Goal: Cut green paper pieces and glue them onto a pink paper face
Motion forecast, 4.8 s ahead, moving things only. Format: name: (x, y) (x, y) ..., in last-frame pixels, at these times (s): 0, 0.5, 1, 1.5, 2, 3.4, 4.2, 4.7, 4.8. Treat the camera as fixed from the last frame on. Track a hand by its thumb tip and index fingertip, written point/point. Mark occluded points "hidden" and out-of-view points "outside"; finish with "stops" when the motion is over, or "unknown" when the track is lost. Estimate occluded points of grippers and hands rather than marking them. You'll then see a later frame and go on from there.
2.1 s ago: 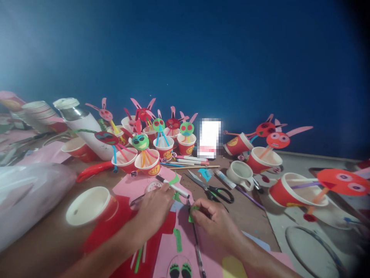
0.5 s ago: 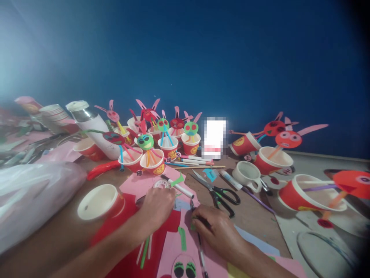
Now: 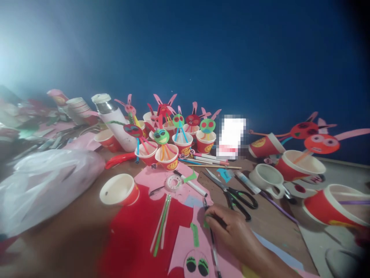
green paper strip: (206, 225) (207, 221) (207, 217) (208, 213) (198, 219) (199, 211) (199, 220) stops
green paper strip: (195, 235) (195, 235) (195, 235) (196, 226) (189, 220) (194, 208) (194, 214) stops
right hand: (209, 217)/(208, 224) (211, 217)/(211, 225) (211, 217)/(209, 224) (209, 210)/(208, 215) (196, 216)/(197, 220) (200, 210)/(200, 215) (201, 213)/(201, 219) stops

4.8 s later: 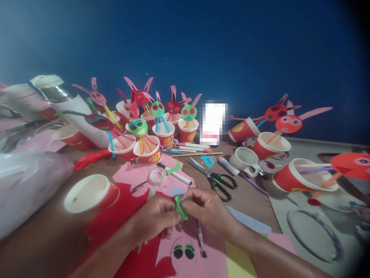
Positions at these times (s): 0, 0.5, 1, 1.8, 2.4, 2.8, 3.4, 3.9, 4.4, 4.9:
green paper strip: (183, 211) (183, 210) (182, 212) (183, 204) (183, 205) (180, 205) (182, 203) (180, 205) (181, 203) (184, 200)
green paper strip: (179, 204) (178, 204) (178, 205) (177, 202) (178, 203) (177, 201) (179, 201) (177, 200) (178, 201) (178, 195)
left hand: (183, 215)/(179, 227) (182, 215)/(180, 226) (180, 215)/(177, 224) (181, 208)/(178, 223) (181, 209)/(179, 224) (180, 208)/(180, 222) (183, 210)/(178, 219) (181, 207)/(177, 216) (167, 201)/(168, 203) (154, 190)/(161, 186)
right hand: (185, 204)/(184, 209) (185, 202)/(183, 209) (183, 203)/(184, 210) (183, 201)/(187, 209) (183, 203)/(185, 211) (182, 200)/(185, 210) (183, 202)/(183, 208) (182, 198)/(183, 204) (185, 198)/(186, 206) (188, 194)/(183, 196)

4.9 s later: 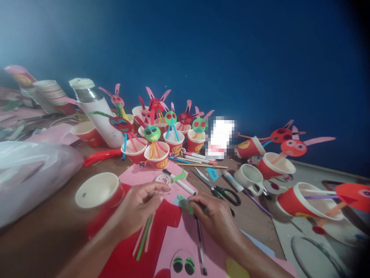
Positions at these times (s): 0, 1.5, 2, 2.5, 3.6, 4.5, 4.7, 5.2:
green paper strip: (190, 208) (217, 221) stops
green paper strip: (183, 203) (197, 221) (197, 217) (197, 215) (185, 223) (190, 206) (187, 211) (182, 213)
left hand: (162, 194)/(168, 191) (178, 211)/(183, 209) (187, 219)/(187, 215) (185, 214)/(189, 220) (185, 210)/(180, 216) (171, 193)/(174, 204) (185, 207)/(181, 212) (180, 205)/(176, 213)

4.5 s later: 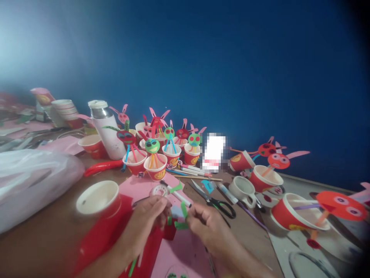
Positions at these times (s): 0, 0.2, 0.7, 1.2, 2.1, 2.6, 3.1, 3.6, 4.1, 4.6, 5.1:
green paper strip: (209, 227) (209, 227) (209, 227) (209, 227) (186, 225) (179, 221) (171, 210) stops
green paper strip: (184, 209) (180, 213) (176, 214) (178, 216) (179, 241) stops
green paper strip: (181, 225) (181, 225) (181, 225) (181, 225) (181, 225) (181, 225) (181, 225) (181, 225) (183, 221) (185, 216) (190, 222)
black and clear pen: (211, 263) (211, 263) (211, 263) (219, 250) (224, 262) stops
left hand: (167, 201)/(170, 213) (180, 215)/(177, 222) (176, 213)/(171, 222) (177, 219)/(175, 228) (173, 232)/(181, 241) (181, 228)/(173, 234) (172, 211)/(167, 217) (172, 212)/(167, 216) (170, 210)/(166, 215) (172, 208)/(169, 217) (171, 207)/(169, 212)
right hand: (190, 222)/(192, 229) (186, 221)/(189, 230) (198, 210)/(205, 220) (212, 216)/(218, 225) (193, 216)/(193, 220) (189, 211)/(188, 212) (187, 224)/(185, 224) (187, 216)/(181, 220) (184, 223)/(179, 228) (187, 206)/(185, 209) (195, 209)/(189, 209)

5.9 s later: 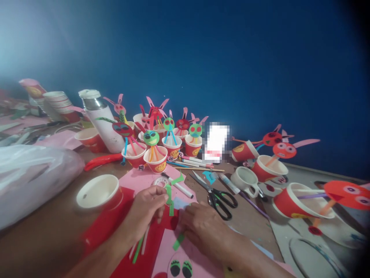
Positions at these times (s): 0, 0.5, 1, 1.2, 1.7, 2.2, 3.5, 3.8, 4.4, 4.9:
green paper strip: (169, 195) (167, 196) (173, 203) (174, 204) (178, 206) (180, 211) (181, 210) (180, 210) (179, 210) (178, 207)
green paper strip: (178, 242) (181, 243) (191, 213) (190, 216) (187, 217) (191, 225) (188, 223) (187, 223) (185, 220) (184, 213)
left hand: (169, 195)/(166, 201) (169, 195)/(164, 200) (174, 202)/(169, 205) (177, 206)/(171, 206) (181, 208)/(174, 213) (183, 215)/(177, 219) (187, 216)/(183, 223) (186, 219)/(180, 228) (184, 218)/(178, 227) (186, 214)/(177, 224)
right hand: (188, 229)/(184, 231) (187, 227)/(184, 230) (199, 203)/(197, 207) (198, 205)/(192, 206) (191, 209)/(187, 211) (187, 212)/(189, 216) (187, 209)/(186, 214) (186, 210)/(185, 214) (188, 201)/(184, 202) (187, 208)/(192, 216)

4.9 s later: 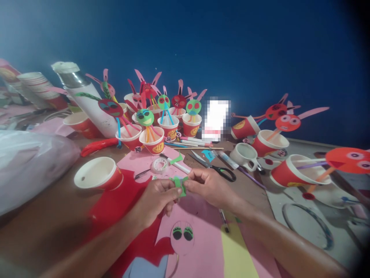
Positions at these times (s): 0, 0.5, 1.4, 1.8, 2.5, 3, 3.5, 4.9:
green paper strip: (183, 188) (184, 187) (183, 181) (183, 181) (190, 185) (190, 185) (177, 186) (176, 184)
left hand: (184, 188)/(177, 198) (185, 190)/(176, 198) (180, 188)/(173, 196) (179, 190)/(174, 197) (165, 182)/(166, 189) (156, 185)/(158, 194) (161, 196)/(170, 197) (161, 198)/(174, 189)
right hand: (186, 183)/(190, 190) (187, 183)/(191, 190) (182, 187)/(189, 192) (183, 187)/(184, 190) (202, 207)/(199, 210) (195, 180)/(188, 179) (184, 178)/(183, 182) (179, 180)/(180, 183)

